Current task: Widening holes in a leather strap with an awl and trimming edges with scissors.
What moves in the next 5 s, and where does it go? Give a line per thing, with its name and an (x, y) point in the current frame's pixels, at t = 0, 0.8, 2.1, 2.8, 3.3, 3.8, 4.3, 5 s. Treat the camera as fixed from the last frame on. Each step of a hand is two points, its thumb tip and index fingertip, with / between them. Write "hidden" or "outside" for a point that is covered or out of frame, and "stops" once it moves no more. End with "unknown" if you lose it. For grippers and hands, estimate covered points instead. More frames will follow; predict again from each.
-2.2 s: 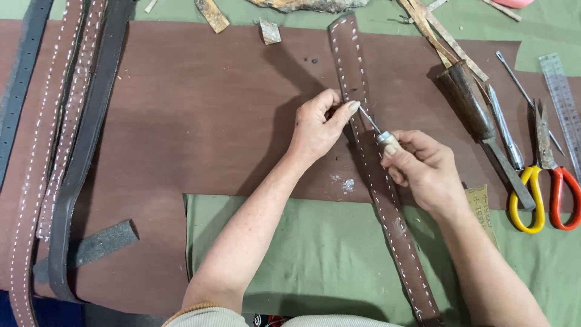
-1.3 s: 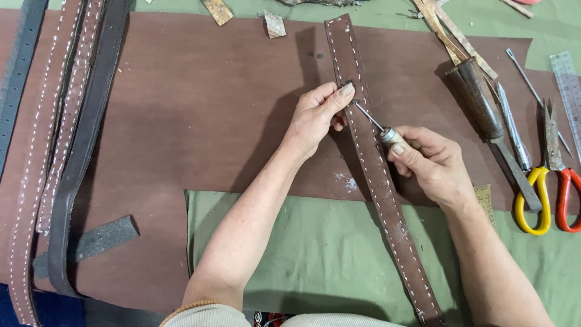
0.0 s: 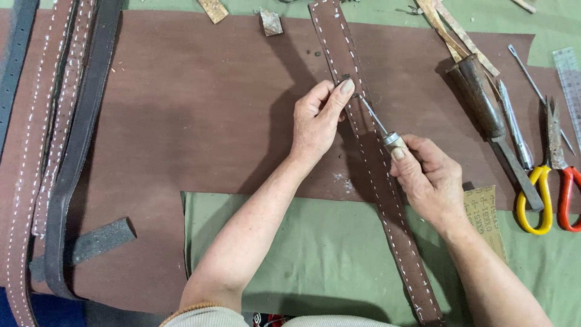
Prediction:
brown leather strap with white stitching: (378, 168) (378, 170) (370, 174) (374, 179) (375, 181) (376, 181) (383, 182) (383, 182)
awl with pale wooden handle: (393, 142) (397, 144) (406, 141) (405, 136) (399, 147) (399, 157) (409, 148) (411, 150)
left hand: (350, 84)/(346, 107) (360, 91)/(348, 112) (364, 98)/(341, 122) (360, 97)/(356, 114) (364, 103)/(374, 112) (368, 103)/(362, 121) (369, 105)/(359, 124) (369, 105)/(370, 119)
right hand: (399, 151)/(393, 144) (398, 152)/(398, 144) (411, 155)/(405, 135) (403, 153)/(412, 129) (400, 162)/(404, 137) (411, 169)/(399, 149) (407, 163)/(416, 140) (400, 162)/(420, 138)

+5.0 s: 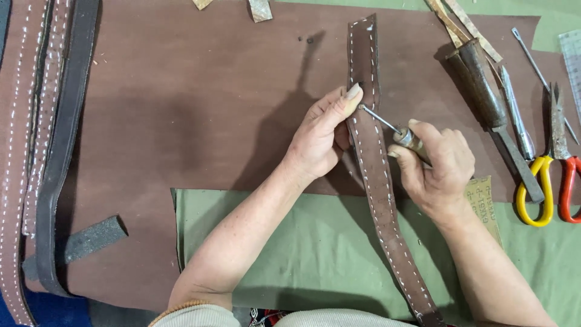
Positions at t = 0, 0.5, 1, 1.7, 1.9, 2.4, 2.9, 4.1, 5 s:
brown leather strap with white stitching: (374, 171) (369, 175) (371, 164) (379, 169) (377, 171) (388, 176) (384, 180) (376, 176) (380, 226)
awl with pale wooden handle: (404, 137) (391, 147) (393, 138) (400, 138) (399, 140) (416, 139) (405, 148) (392, 148) hidden
left hand: (360, 91)/(360, 105) (356, 101)/(363, 102) (353, 87)/(342, 70) (380, 108)/(376, 65) (377, 106)/(377, 69) (373, 118)/(380, 97) (372, 126)/(380, 105) (366, 120)/(370, 98) (428, 166)/(447, 135)
right hand: (393, 150)/(413, 124) (395, 156)/(391, 143) (388, 143)/(391, 129) (404, 143)/(401, 133) (403, 144)/(399, 134) (403, 151)/(427, 128) (413, 156)/(404, 149) (403, 146)/(394, 147) (499, 155)/(401, 135)

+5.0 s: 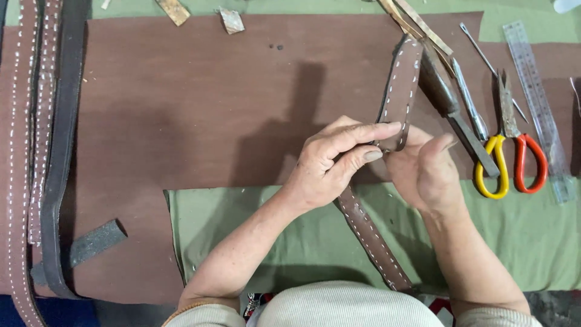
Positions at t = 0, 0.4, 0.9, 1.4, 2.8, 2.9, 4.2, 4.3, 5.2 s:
brown leather strap with white stitching: (350, 202) (360, 166) (382, 141) (389, 121) (341, 217) (344, 220) (338, 216) (338, 210) (337, 209)
dark wooden mallet with flat handle: (445, 98) (445, 98) (445, 98) (445, 98) (445, 98) (445, 98) (416, 133) (464, 141) (500, 76)
left hand: (383, 148)/(394, 120) (385, 158)/(371, 138) (370, 138)/(367, 142) (353, 135)/(356, 142) (361, 150)/(355, 136) (374, 155)/(369, 127) (378, 153)/(371, 128) (377, 152)/(372, 124) (376, 152)/(361, 122)
right hand: (439, 133)/(365, 123) (391, 120)/(386, 127) (379, 116)/(378, 131) (368, 120)/(367, 139) (378, 107)/(367, 128) (381, 112)/(372, 132) (439, 171)/(449, 138) (468, 190)/(479, 150) (492, 116)/(503, 106)

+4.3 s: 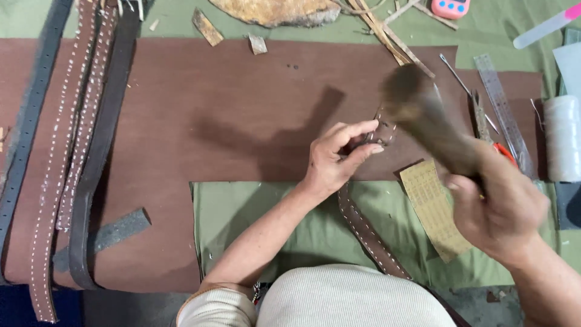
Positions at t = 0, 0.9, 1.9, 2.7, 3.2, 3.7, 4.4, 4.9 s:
brown leather strap with white stitching: (346, 198) (345, 198) (340, 161) (342, 155) (335, 157) (337, 159) (337, 157) (334, 165)
awl with pale wooden handle: hidden hidden (367, 158) (362, 159) (349, 165) (351, 166) (353, 167) (339, 145)
dark wooden mallet with flat handle: (445, 141) (471, 96) (438, 103) stops
left hand: (378, 150)/(374, 126) (376, 150)/(365, 126) (319, 111)/(325, 114) (319, 115)/(321, 120) (314, 115)/(319, 127) (316, 123)/(322, 135) (317, 125)/(322, 140) (304, 123)/(311, 132)
right hand: (450, 178)/(457, 148) (467, 126)/(475, 118) (362, 169)/(363, 156) (366, 168)/(358, 152) (352, 171)/(343, 156) (355, 171)/(344, 158) (354, 176)/(347, 159) (337, 152)/(339, 133)

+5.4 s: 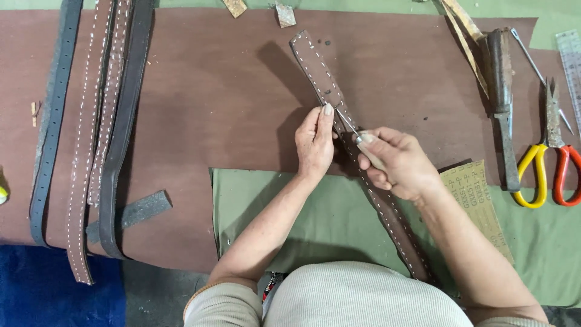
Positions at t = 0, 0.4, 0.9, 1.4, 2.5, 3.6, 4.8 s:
brown leather strap with white stitching: (358, 160) (353, 151) (357, 156) (359, 161) (372, 186) (365, 192) (365, 218)
awl with pale wooden handle: (362, 143) (362, 141) (364, 146) (385, 148) hidden (396, 128) (401, 144)
left hand: (327, 108)/(335, 116) (329, 110)/(336, 118) (330, 110)/(337, 122) (331, 106)/(335, 114) (374, 149)/(370, 145) (382, 157)/(381, 130) (364, 148)/(366, 139)
right hand: (366, 139)/(358, 138) (357, 150)/(365, 130) (366, 146)/(360, 144) (378, 156)/(385, 138) (375, 148)/(380, 132) (379, 148)/(385, 137) (536, 175)/(565, 149)

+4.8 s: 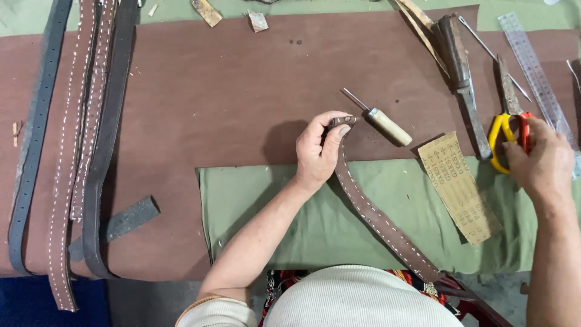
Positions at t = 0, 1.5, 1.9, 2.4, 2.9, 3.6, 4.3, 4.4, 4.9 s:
brown leather strap with white stitching: (352, 193) (359, 203) (358, 203) (358, 203) (357, 203) (357, 201) (365, 215) stops
scissors with yellow and red handles: (513, 111) (444, 167) (445, 163) (445, 162) (445, 161) (448, 159) (447, 157) (443, 160) (423, 165)
left hand: (343, 125)/(344, 116) (354, 136)/(359, 127) (353, 135)/(357, 125) (353, 134)/(356, 124) (353, 134)/(357, 124) (353, 134)/(356, 124) (360, 142)/(363, 134) (359, 140)/(362, 135) (352, 136)/(354, 129)
right hand: (507, 145)/(527, 118) (447, 189)/(455, 152) (452, 191)/(457, 147) (443, 189)/(457, 146) (438, 188)/(455, 145) (446, 187)/(458, 142) (480, 152)/(470, 132) (456, 166)/(465, 135) (416, 195)/(437, 166)

